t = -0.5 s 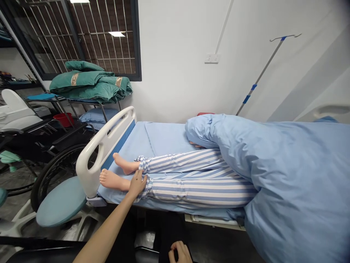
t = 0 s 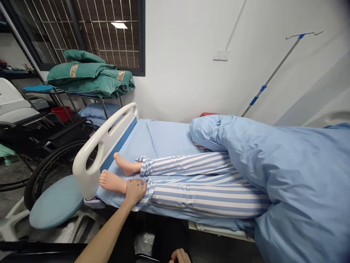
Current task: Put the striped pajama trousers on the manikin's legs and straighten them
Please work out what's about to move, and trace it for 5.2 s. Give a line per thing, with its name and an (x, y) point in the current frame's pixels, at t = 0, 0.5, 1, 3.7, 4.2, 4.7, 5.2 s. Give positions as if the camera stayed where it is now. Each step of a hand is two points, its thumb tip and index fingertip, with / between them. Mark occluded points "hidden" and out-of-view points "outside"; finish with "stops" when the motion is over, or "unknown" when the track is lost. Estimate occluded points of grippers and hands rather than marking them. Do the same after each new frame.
blue and white striped pajama trousers: (200, 186) (199, 186) (199, 183) (192, 187) stops
left hand: (144, 182)/(143, 184) (141, 182)/(138, 185) (142, 181)/(139, 184) (125, 173)/(123, 175) unknown

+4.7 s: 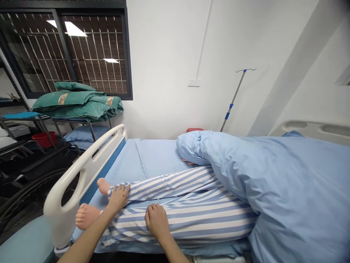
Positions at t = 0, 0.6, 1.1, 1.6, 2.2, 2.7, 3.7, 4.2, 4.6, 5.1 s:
blue and white striped pajama trousers: (183, 206) (182, 207) (181, 204) (177, 199) (177, 197) (180, 199) (177, 195) (171, 195) (170, 197) (176, 198)
right hand: (149, 211)/(149, 212) (150, 212)/(149, 212) (150, 211)/(149, 213) (128, 172)/(130, 178) (132, 176)/(132, 182) (132, 178)/(132, 182) (133, 173)/(134, 180) (135, 171)/(137, 177) (134, 171)/(137, 176) (139, 173)/(140, 180)

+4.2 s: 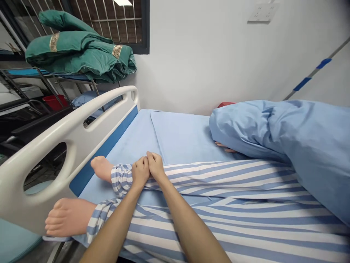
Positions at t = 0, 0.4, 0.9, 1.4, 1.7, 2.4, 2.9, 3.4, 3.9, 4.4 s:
blue and white striped pajama trousers: (211, 205) (210, 210) (218, 211) (230, 209) (223, 208) (218, 212) (216, 211) (216, 214) (213, 215) (225, 217)
left hand: (146, 159)/(149, 167) (147, 159)/(149, 165) (150, 162)/(150, 169) (165, 142)/(161, 151) (160, 152)/(158, 160) (161, 155)/(160, 164) (167, 154)/(165, 162) (177, 153)/(176, 161) (179, 153)/(179, 162) (187, 156)/(185, 164)
right hand: (148, 153)/(151, 163) (147, 153)/(151, 162) (153, 157)/(155, 166) (165, 149)/(163, 160) (164, 150)/(162, 160) (167, 147)/(172, 157) (173, 151)/(175, 161) (181, 150)/(183, 157) (187, 146)/(191, 156) (191, 151)/(194, 161)

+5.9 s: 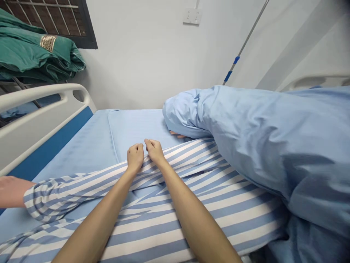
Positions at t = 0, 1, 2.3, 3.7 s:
blue and white striped pajama trousers: (161, 197) (159, 195) (164, 195) (170, 200)
left hand: (142, 144)/(142, 152) (148, 143)/(149, 151) (160, 142)/(163, 148) (178, 141)/(179, 145)
right hand: (146, 138)/(149, 148) (151, 132)/(156, 142) (162, 135)/(167, 144) (180, 131)/(181, 140)

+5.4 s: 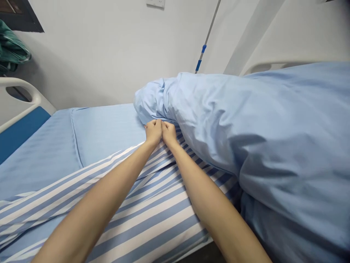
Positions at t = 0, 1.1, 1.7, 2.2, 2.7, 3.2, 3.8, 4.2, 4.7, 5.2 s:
blue and white striped pajama trousers: (142, 196) (138, 201) (122, 202) (108, 197) (114, 192) (106, 197) (95, 203) (107, 208) (110, 203) (104, 207)
left hand: (159, 122)/(162, 129) (95, 156)/(92, 166) (27, 188)/(34, 192) (21, 190)/(33, 192) (21, 191)/(31, 192) (19, 179)/(31, 185) (32, 178)/(44, 182) (41, 179)/(46, 185) (26, 157)/(29, 167) (43, 168)/(48, 176)
right hand: (162, 121)/(163, 130) (164, 122)/(167, 130) (161, 124)/(164, 131) (46, 163)/(52, 173) (1, 185)/(16, 193) (12, 174)/(23, 184) (2, 177)/(16, 186) (28, 175)/(41, 183) (35, 161)/(41, 176) (37, 164)/(45, 175)

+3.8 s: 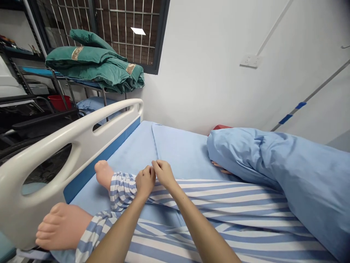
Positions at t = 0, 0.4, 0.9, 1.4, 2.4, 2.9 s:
blue and white striped pajama trousers: (208, 221) (210, 231) (217, 229) (210, 229) (214, 228) (218, 229)
left hand: (152, 168)/(152, 173) (154, 170)/(154, 176) (162, 155)/(162, 163) (161, 164)/(163, 172) (173, 163)/(174, 172) (180, 166)/(180, 174)
right hand: (152, 162)/(157, 171) (158, 166)/(162, 176) (168, 160)/(165, 171) (166, 162)/(165, 172) (181, 163)/(179, 174) (187, 163)/(184, 171)

